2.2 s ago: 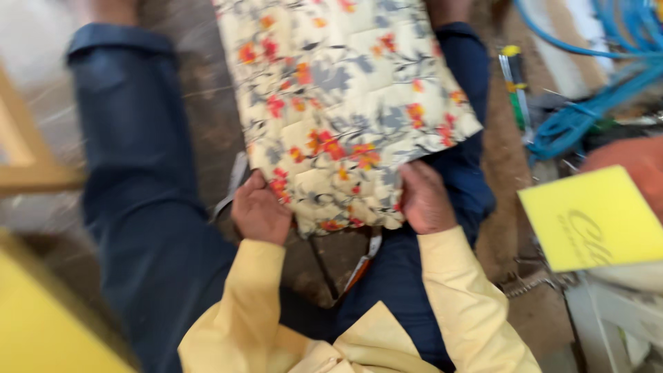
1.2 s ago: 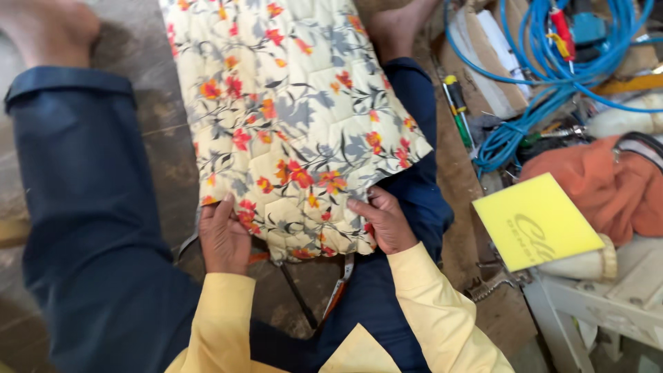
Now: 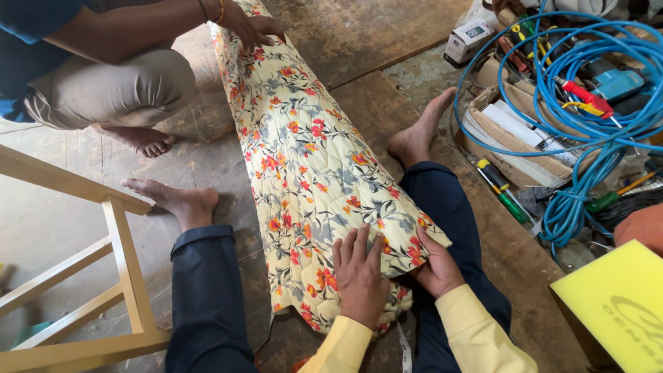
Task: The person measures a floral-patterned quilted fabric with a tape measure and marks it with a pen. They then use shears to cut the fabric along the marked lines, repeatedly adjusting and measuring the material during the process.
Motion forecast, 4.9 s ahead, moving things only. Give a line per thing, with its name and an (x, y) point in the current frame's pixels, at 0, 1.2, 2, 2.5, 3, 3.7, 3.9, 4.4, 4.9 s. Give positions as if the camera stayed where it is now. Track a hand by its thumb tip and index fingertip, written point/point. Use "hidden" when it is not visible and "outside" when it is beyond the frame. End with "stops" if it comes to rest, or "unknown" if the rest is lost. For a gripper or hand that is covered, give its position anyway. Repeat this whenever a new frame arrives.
floral quilted fabric: (316, 176) (336, 187) (355, 197) (341, 212) (340, 218) (354, 221) (350, 224) (354, 224) (361, 227)
brass-handled tailor's shears: hidden (555, 362) hidden hidden (500, 370) hidden hidden hidden hidden
left hand: (378, 271)/(380, 234) (410, 262)/(413, 249) (355, 295)/(340, 247) (353, 286)/(342, 258) (321, 264)/(298, 244) (320, 254)/(288, 236) (363, 234)/(347, 212) (394, 277)/(381, 237) (390, 292)/(378, 236)
right hand: (424, 230)/(407, 223) (381, 253)/(373, 240) (452, 281)/(431, 249) (418, 274)/(421, 252) (482, 252)/(434, 247) (450, 239)/(435, 232) (439, 279)/(416, 270) (432, 295)/(412, 284) (395, 293)/(392, 281)

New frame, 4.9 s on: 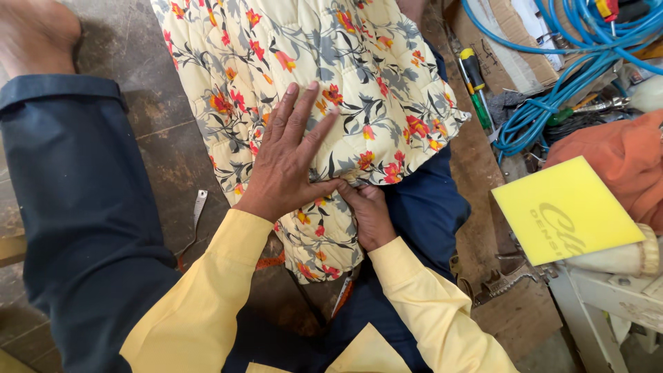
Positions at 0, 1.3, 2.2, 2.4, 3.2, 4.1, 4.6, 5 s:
floral quilted fabric: (306, 93) (315, 86) (310, 105) (311, 93) (314, 115) (297, 111) (295, 109) (301, 107)
brass-handled tailor's shears: hidden hidden (490, 295) (516, 287) (425, 296) (394, 267) stops
left hand: (339, 185)/(336, 109) (264, 214)/(250, 205) (370, 251)/(377, 227) (360, 232)/(359, 217) (351, 283)/(359, 248) (343, 292)/(354, 255) stops
right hand: (339, 184)/(335, 169) (470, 307)/(475, 288) (481, 327)/(479, 332) (492, 324)/(488, 322) (436, 350)/(433, 345) (397, 312)/(403, 314) (397, 313)/(403, 309) (393, 314)/(408, 305)

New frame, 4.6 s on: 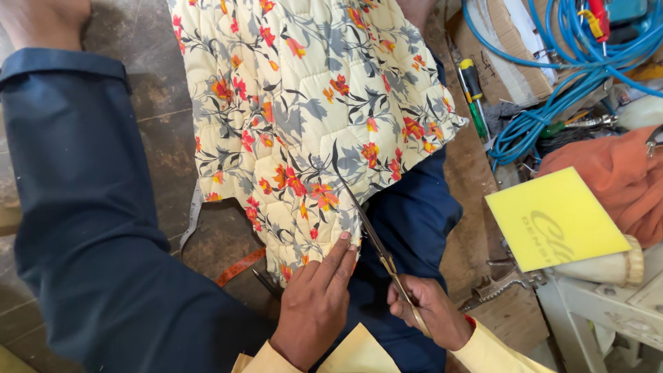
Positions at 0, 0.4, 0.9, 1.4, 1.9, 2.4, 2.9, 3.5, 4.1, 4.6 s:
floral quilted fabric: (308, 98) (313, 97) (313, 98) (312, 99) (313, 99) (315, 100) (320, 96) (317, 95) (324, 94) (331, 92)
brass-handled tailor's shears: (385, 259) (385, 259) (385, 259) (385, 261) (385, 260) (385, 260) (418, 276) (456, 286) stops
left hand: (341, 279)/(351, 246) (340, 280)/(351, 247) (339, 279)/(352, 246) (340, 279)/(354, 245) (341, 279)/(353, 247) (343, 276)/(353, 245) (322, 288)/(336, 251) (285, 262)/(303, 229) (297, 270)/(315, 237) (300, 265)/(317, 233)
right hand: (389, 307)/(393, 306) (384, 307)/(399, 301) (383, 303)/(401, 304) (385, 307)/(402, 302) (382, 303)/(400, 301) (381, 302)/(401, 303) (414, 317)/(425, 314) (471, 315)/(473, 308) (345, 172)/(348, 155) (350, 172)/(356, 156)

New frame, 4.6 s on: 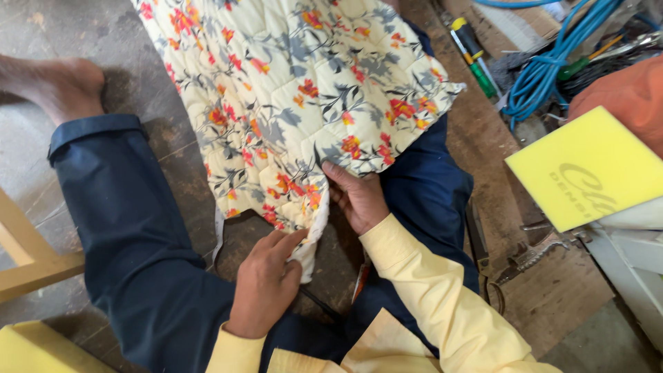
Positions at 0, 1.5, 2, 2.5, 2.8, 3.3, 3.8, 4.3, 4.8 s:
floral quilted fabric: (290, 93) (279, 115) (275, 104) (271, 101) (272, 102) (271, 100) (282, 103) (261, 57) (281, 11)
left hand: (292, 264)/(303, 231) (211, 214)/(223, 202) (233, 203)/(232, 194) (250, 202)/(246, 194) (250, 202)/(247, 192) (250, 200)/(248, 193) (215, 193)/(218, 180) (249, 212)/(229, 223) outside
right hand: (328, 167)/(334, 149) (320, 201)/(312, 188) (316, 209)/(311, 186) (314, 202)/(309, 183) (314, 180)/(315, 158) (309, 171)/(317, 144) (316, 174)/(328, 146) (306, 164)/(316, 138) (306, 165)/(317, 141)

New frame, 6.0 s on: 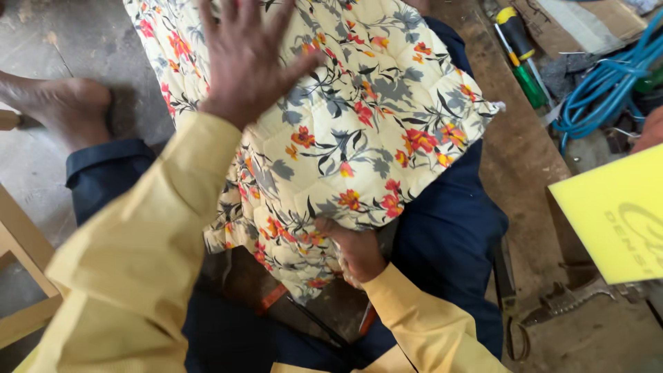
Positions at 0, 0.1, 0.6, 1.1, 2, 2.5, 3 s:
floral quilted fabric: (311, 98) (312, 114) (322, 163) (308, 153) (276, 158) (273, 165) (279, 162)
brass-handled tailor's shears: (508, 303) (508, 303) (508, 303) (508, 303) (508, 303) (508, 303) (491, 371)
left hand: (315, 52)/outside (342, 110)/(314, 45) (385, 181)/(356, 114) (341, 176)/(331, 130) (297, 237)/(297, 188) (366, 266)/(279, 230) (305, 259)/(292, 228)
right hand: (317, 223)/(320, 197) (321, 234)/(324, 206) (389, 222)/(373, 193) (387, 200)/(383, 177) (326, 228)/(322, 204) (512, 335)/(514, 326) (522, 363)/(532, 351)

